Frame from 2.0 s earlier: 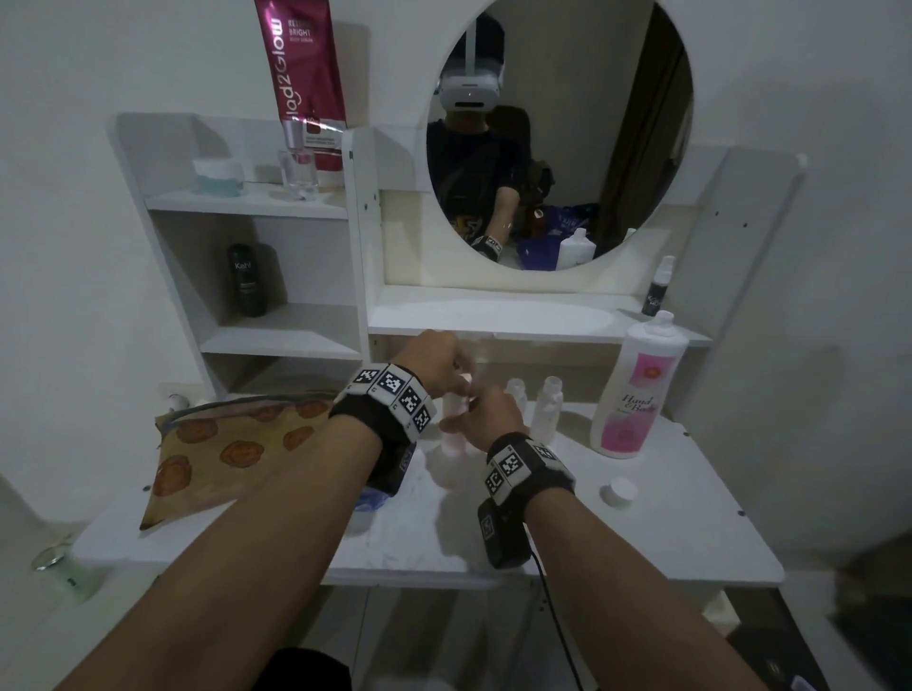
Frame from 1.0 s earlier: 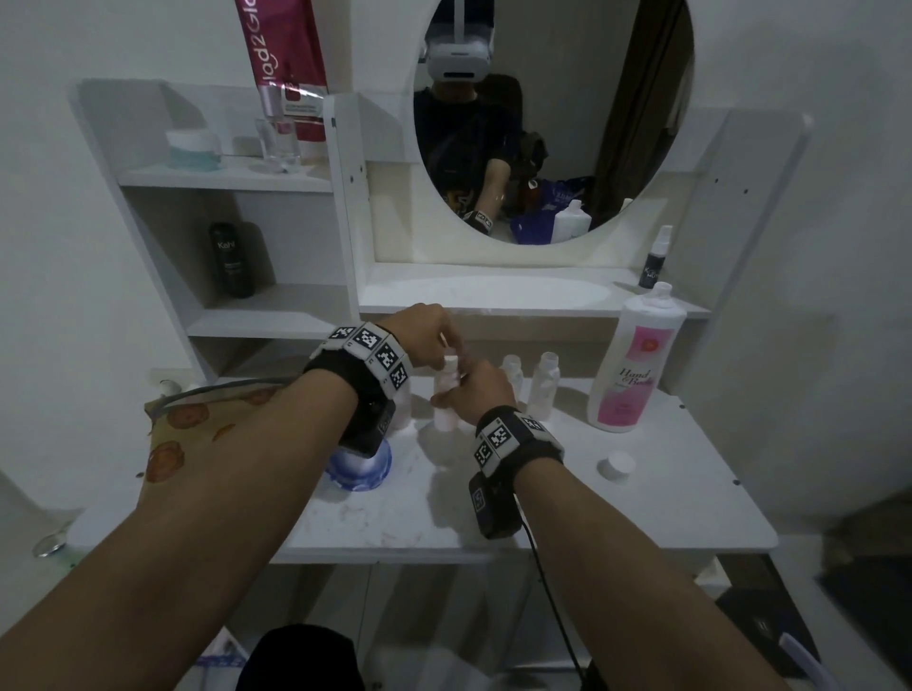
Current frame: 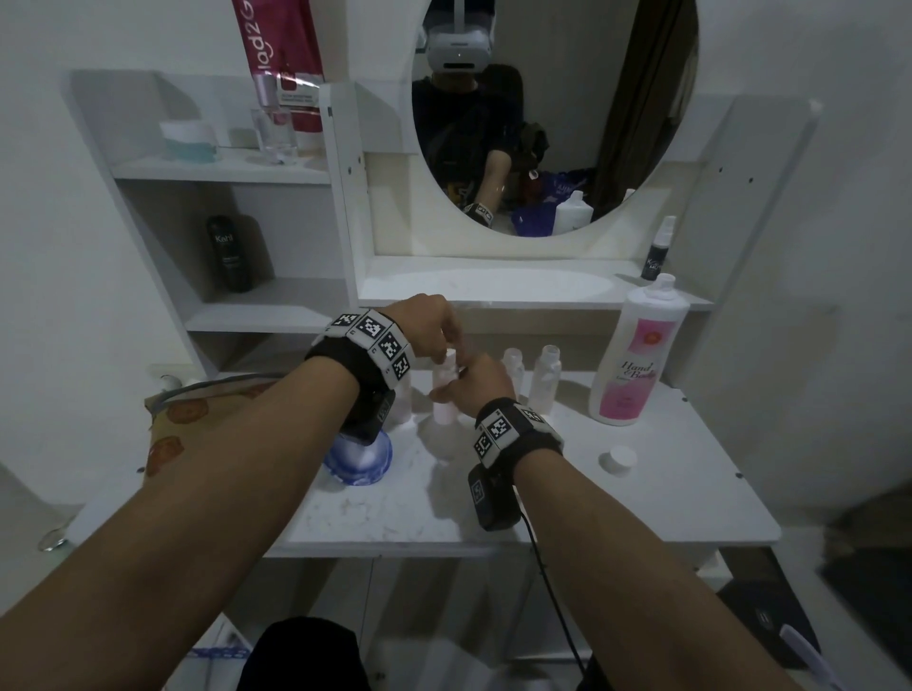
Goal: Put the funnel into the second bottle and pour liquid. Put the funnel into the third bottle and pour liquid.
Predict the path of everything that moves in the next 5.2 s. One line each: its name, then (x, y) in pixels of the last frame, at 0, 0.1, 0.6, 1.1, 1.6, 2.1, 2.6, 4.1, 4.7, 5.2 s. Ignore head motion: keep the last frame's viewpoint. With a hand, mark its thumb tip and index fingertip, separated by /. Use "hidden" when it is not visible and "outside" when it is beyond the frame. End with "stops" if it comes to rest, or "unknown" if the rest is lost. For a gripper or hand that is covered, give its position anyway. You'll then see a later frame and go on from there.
blue plastic funnel: (359, 456) (359, 456) (359, 456) (359, 456) (359, 456) (359, 456) (359, 456) (459, 353) (498, 315) (507, 317)
left hand: (443, 358)/(459, 343) (458, 356)/(457, 341) (440, 359)/(454, 346) (463, 354)/(448, 345) (445, 357)/(462, 346) (454, 356)/(458, 345) (361, 359)/(372, 350) (415, 377)/(422, 380) (457, 324)/(463, 333) (466, 323)/(474, 331)
right hand: (433, 394)/(445, 375) (434, 394)/(445, 369) (432, 392)/(446, 379) (431, 392)/(443, 374) (429, 392)/(444, 374) (430, 391)/(443, 376) (487, 376)/(491, 358) (476, 392)/(489, 376) (472, 385)/(484, 379) (481, 385)/(491, 370)

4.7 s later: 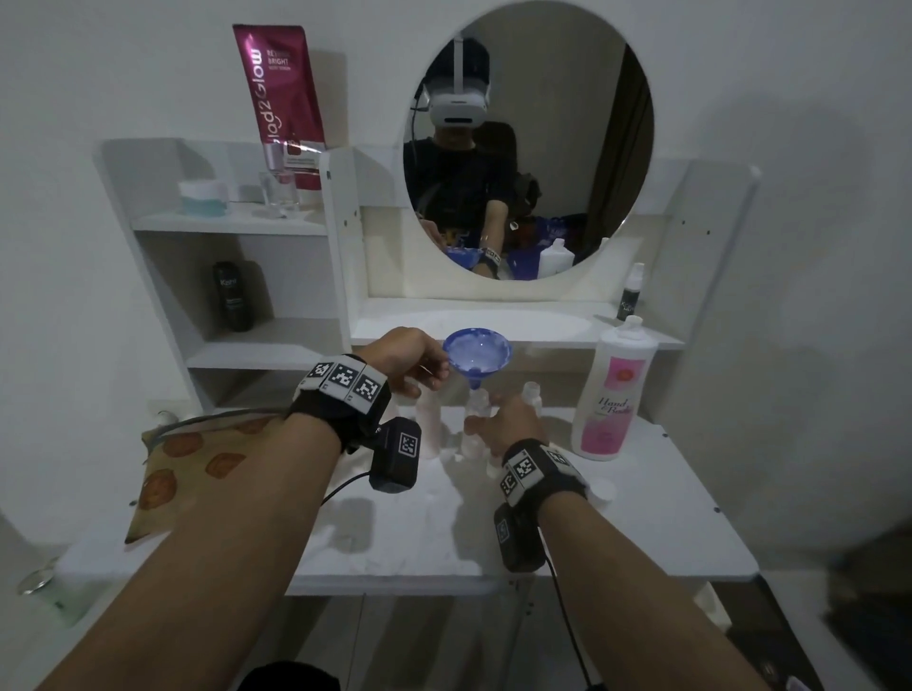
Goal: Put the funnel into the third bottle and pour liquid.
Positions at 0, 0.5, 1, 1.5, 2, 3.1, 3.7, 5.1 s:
large white and pink lotion bottle: (613, 390) (613, 390) (613, 390) (608, 390) (604, 392) (584, 307) (569, 290) (563, 288)
right hand: (456, 420)/(470, 414) (465, 420)/(476, 406) (463, 422)/(473, 407) (605, 352)/(632, 340) (579, 410)/(601, 387) (573, 327)/(543, 302) (561, 305)/(532, 290) (557, 304)/(526, 293)

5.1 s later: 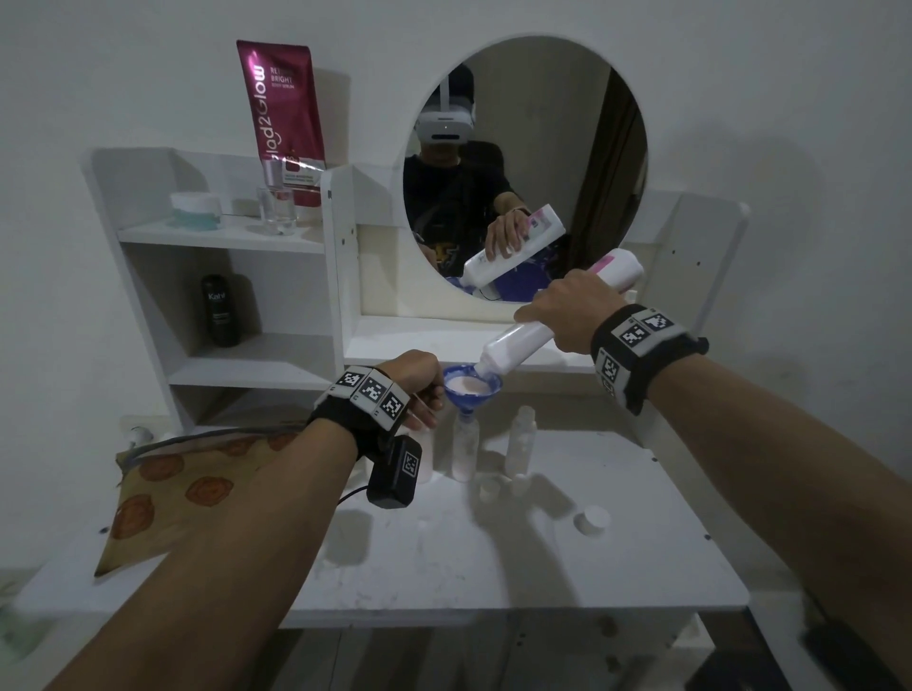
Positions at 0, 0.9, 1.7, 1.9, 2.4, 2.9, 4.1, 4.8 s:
large white and pink lotion bottle: (560, 313) (579, 334) (589, 344) (567, 361) (597, 408) (614, 419) stops
right hand: (555, 330)/(524, 318) (571, 350)/(540, 329) (571, 363)/(548, 332) (568, 383)/(551, 348) (582, 424)/(589, 393) (618, 441)/(618, 398) (451, 452)/(464, 429) (461, 453)/(467, 426)

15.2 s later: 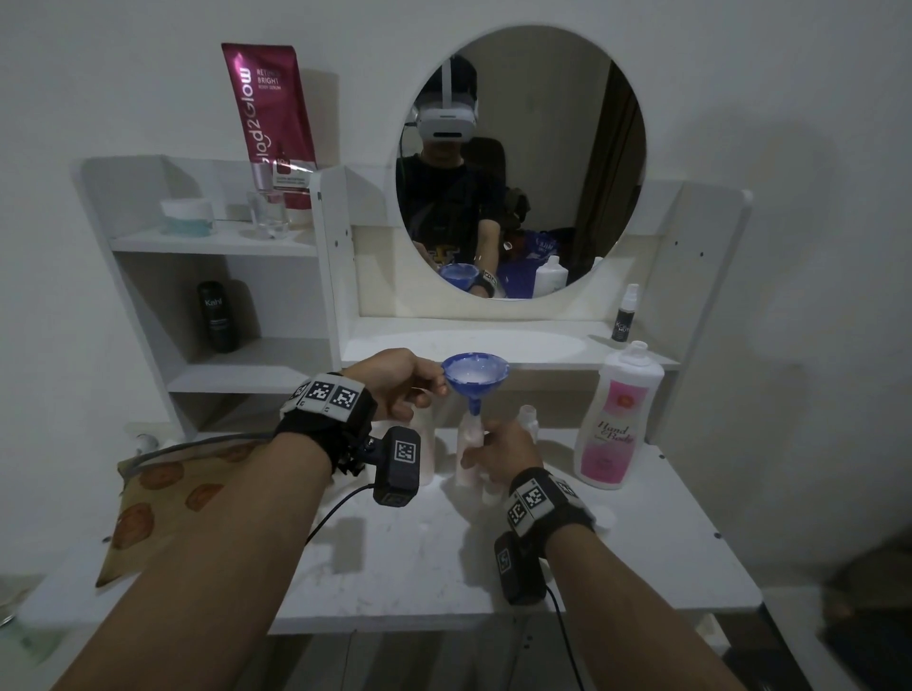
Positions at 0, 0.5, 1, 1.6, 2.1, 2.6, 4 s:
blue plastic funnel: (475, 375) (473, 375) (474, 372) (470, 377) (458, 386) (413, 474) (369, 506)
left hand: (434, 384)/(443, 386) (432, 381)/(441, 385) (432, 380)/(441, 383) (430, 384)/(442, 387) (419, 403)/(425, 405) (373, 482)/(378, 494) (469, 438)/(462, 460)
right hand: (466, 459)/(467, 438) (463, 459)/(464, 440) (465, 458)/(466, 438) (464, 459)/(466, 440) (464, 460)/(464, 443) (466, 465)/(468, 453) (505, 495)/(503, 485)

